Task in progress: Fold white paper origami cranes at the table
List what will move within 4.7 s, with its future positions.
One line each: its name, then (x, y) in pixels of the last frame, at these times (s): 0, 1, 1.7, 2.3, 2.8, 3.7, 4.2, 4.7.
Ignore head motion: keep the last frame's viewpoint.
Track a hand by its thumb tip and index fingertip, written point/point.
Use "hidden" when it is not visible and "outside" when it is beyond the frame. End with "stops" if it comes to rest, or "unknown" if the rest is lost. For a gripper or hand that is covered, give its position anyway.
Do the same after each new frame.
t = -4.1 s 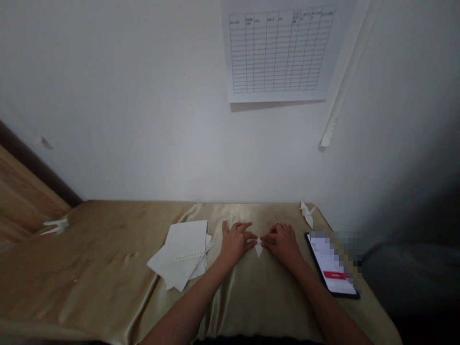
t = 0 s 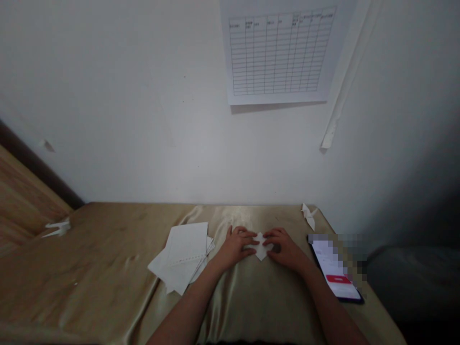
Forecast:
left hand: (255, 254)/(260, 245) (257, 251)/(259, 247) (263, 252)/(258, 241) (256, 248)/(258, 237) (256, 243)/(257, 236) (255, 241)/(255, 234) stops
right hand: (271, 252)/(263, 247) (267, 250)/(265, 250) (268, 241)/(265, 240) (264, 245)/(264, 239) (267, 240)/(264, 236) (267, 239)/(263, 232) (268, 244)/(262, 234) (268, 245)/(263, 234)

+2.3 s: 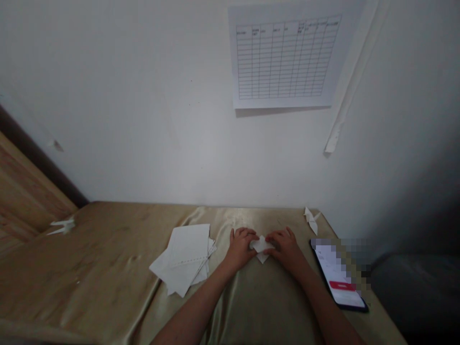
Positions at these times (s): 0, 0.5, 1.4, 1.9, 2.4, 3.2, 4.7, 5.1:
left hand: (257, 251)/(260, 240) (258, 246)/(259, 239) (257, 244)/(257, 237) (255, 244)/(257, 234) (257, 246)/(257, 235) (261, 268)/(257, 235) (262, 259)/(257, 235) (257, 235)/(258, 234)

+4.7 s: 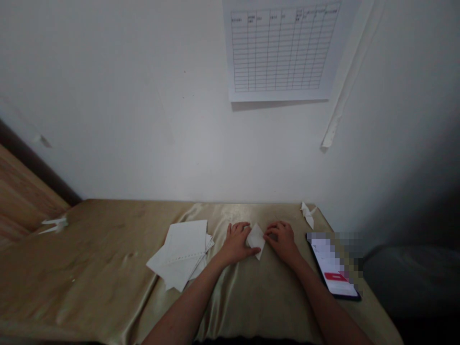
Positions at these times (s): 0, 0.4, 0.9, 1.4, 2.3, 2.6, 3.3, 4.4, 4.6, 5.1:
left hand: (259, 253)/(254, 230) (254, 231)/(254, 230) (252, 231)/(253, 230) (258, 238)/(257, 233) (257, 237)/(257, 235) (256, 233)/(256, 233) (252, 227)/(252, 227) (256, 233)/(255, 232) (255, 231)/(255, 229) (254, 228)/(254, 227)
right hand: (265, 236)/(265, 236) (264, 240)/(263, 240) (264, 245)/(263, 244) (264, 243)/(263, 243) stops

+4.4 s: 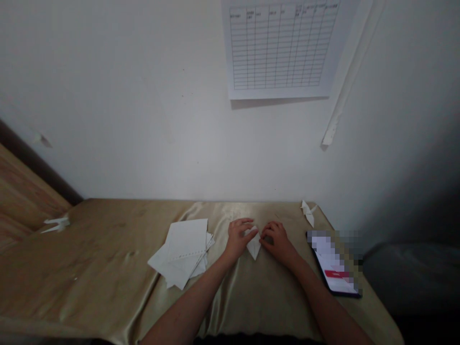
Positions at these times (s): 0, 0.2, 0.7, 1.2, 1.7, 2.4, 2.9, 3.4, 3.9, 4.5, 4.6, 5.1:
white origami paper piece: (254, 243) (254, 244) (253, 243) (263, 232) (261, 233) (259, 238) stops
left hand: (256, 231)/(256, 230) (255, 229)/(255, 228) (254, 227)/(254, 226) (251, 230)/(252, 225) (254, 237)/(255, 232) (253, 240)/(253, 234) (254, 241)/(251, 237) (250, 241)/(250, 238) (251, 239)/(251, 238) (253, 238)/(252, 235) stops
right hand: (261, 240)/(261, 239) (262, 241)/(261, 240) (262, 240)/(261, 239) (272, 229)/(270, 229) (270, 231)/(268, 232) (267, 234)/(265, 234) (264, 236)/(263, 236) (264, 239)/(262, 238) (264, 239)/(263, 238) (264, 241)/(263, 234) (265, 240)/(261, 238) (265, 244)/(252, 247)

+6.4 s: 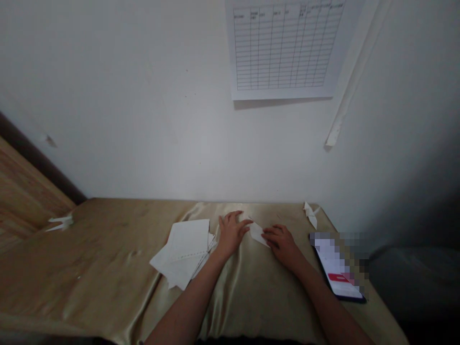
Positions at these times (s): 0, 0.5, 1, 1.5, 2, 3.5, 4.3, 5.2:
left hand: (248, 229)/(251, 220) (257, 240)/(257, 239) (252, 237)/(253, 235) (250, 234)/(251, 233) (248, 229)/(249, 225) (262, 239)/(261, 225) (259, 235)/(256, 221) (245, 232)/(249, 231)

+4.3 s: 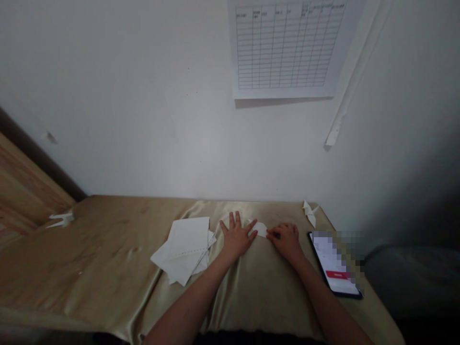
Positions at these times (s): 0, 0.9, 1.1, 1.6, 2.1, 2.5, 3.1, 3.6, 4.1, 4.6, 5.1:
left hand: (258, 233)/(255, 220) (244, 230)/(248, 229) (245, 230)/(249, 229) (245, 231)/(248, 229) (239, 223)/(241, 219) (248, 243)/(253, 233) (248, 243)/(252, 229) (244, 229)/(245, 227) (253, 237)/(254, 234) (253, 237)/(252, 235) (250, 236)/(252, 228)

